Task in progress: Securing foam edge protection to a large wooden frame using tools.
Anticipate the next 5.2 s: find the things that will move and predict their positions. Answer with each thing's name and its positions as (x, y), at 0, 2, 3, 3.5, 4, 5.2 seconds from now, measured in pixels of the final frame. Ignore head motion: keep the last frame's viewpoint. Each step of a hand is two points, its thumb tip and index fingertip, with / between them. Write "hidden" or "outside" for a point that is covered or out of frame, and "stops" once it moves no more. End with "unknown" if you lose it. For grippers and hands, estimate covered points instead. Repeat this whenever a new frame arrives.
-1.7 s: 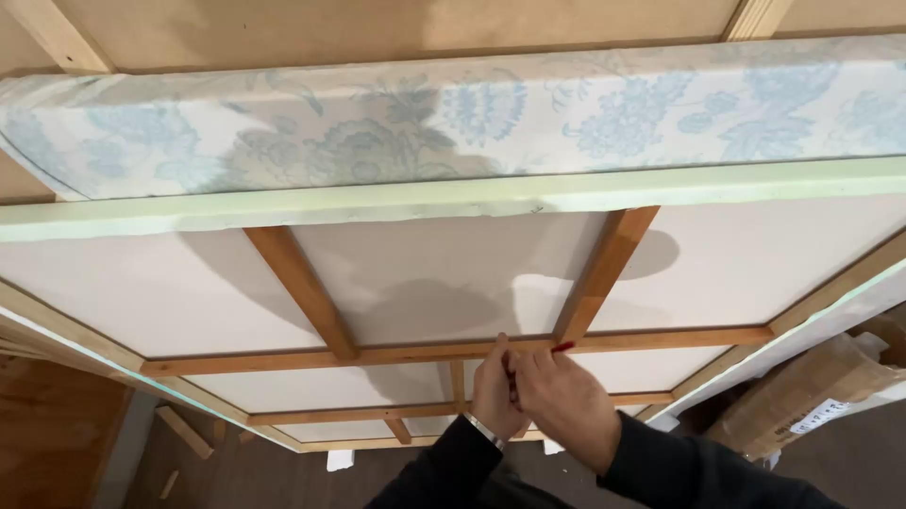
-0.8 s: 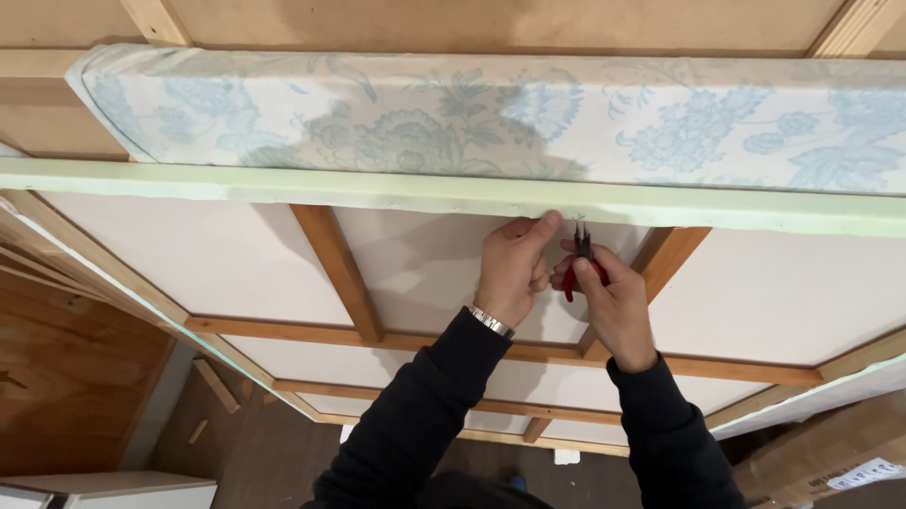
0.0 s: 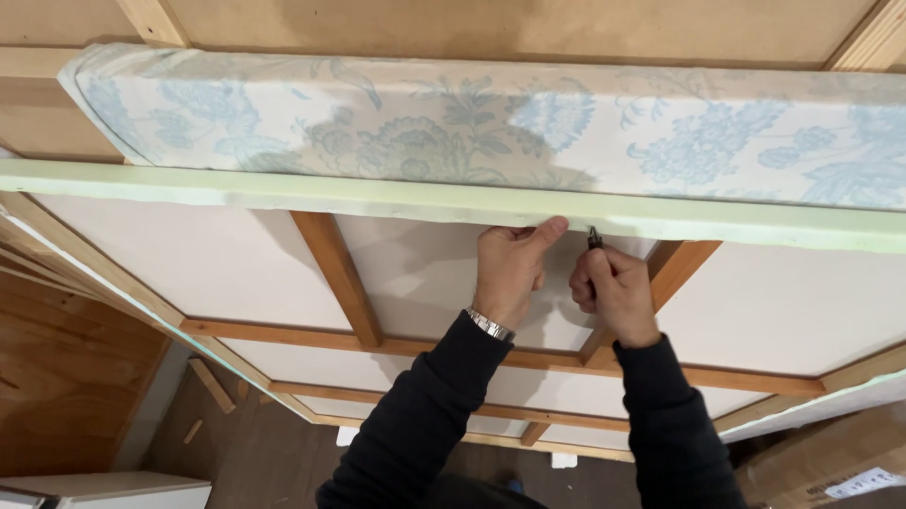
red-handled pliers: (595, 247) outside hidden hidden outside outside
left hand: (558, 219)/(560, 229) outside outside outside outside outside
right hand: (593, 250)/(585, 281) outside unknown

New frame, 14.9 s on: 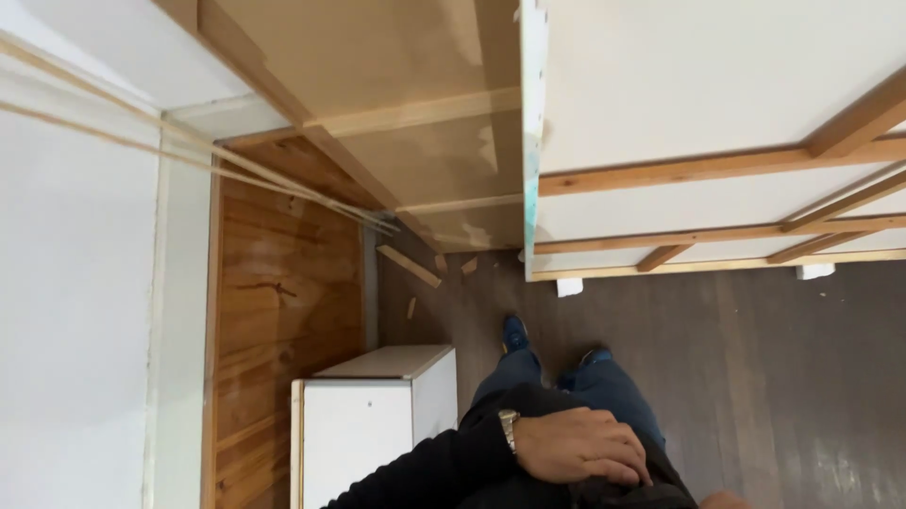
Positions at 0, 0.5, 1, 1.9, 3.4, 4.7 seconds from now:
left hand: (626, 475)/(636, 479) outside (665, 478)/(680, 475) outside outside outside

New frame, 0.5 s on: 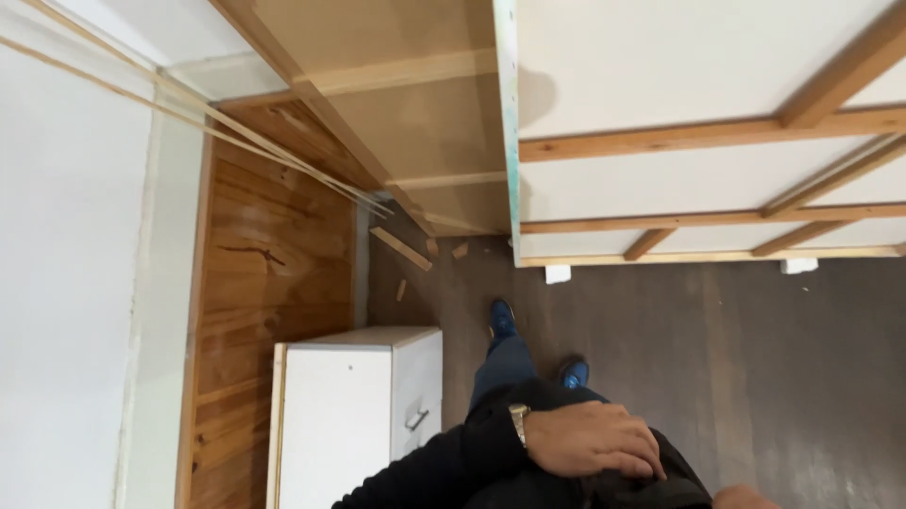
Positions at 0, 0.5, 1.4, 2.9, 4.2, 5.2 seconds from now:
left hand: (638, 468)/(650, 476) (640, 414)/(656, 414) outside outside outside outside

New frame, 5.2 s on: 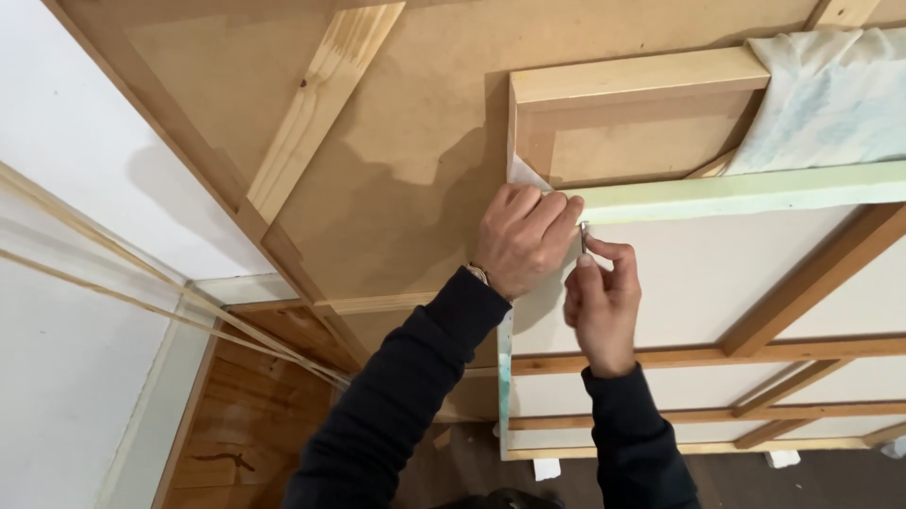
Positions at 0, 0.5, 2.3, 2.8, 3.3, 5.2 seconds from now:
left hand: (570, 218)/(575, 198) (576, 220)/(579, 200) (568, 230)/(568, 224) (487, 259)/(482, 248) (548, 445)/(548, 429) unknown
right hand: (589, 261)/(593, 246) (592, 221)/(575, 254) unknown

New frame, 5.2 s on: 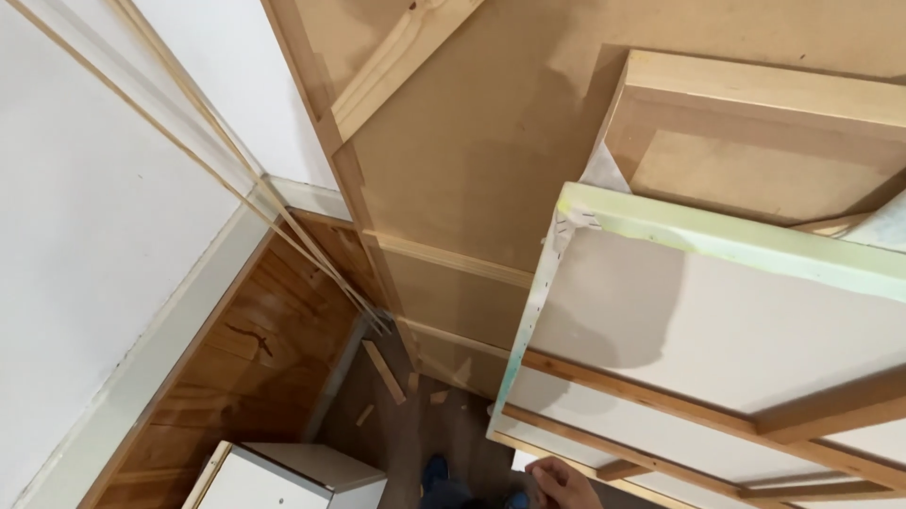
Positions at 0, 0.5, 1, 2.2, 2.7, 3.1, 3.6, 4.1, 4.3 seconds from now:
small screwdriver: hidden (532, 487) hidden (619, 283) (614, 273) (613, 268) (602, 263) (615, 262) (620, 258)
right hand: (536, 466)/(530, 471) (535, 490)/(526, 492) (573, 492)/(568, 476) (612, 293)/(631, 259) (604, 282)/(622, 256) (600, 276)/(617, 250) (596, 267)/(610, 247) (607, 276)/(620, 259) (619, 267)/(621, 261)

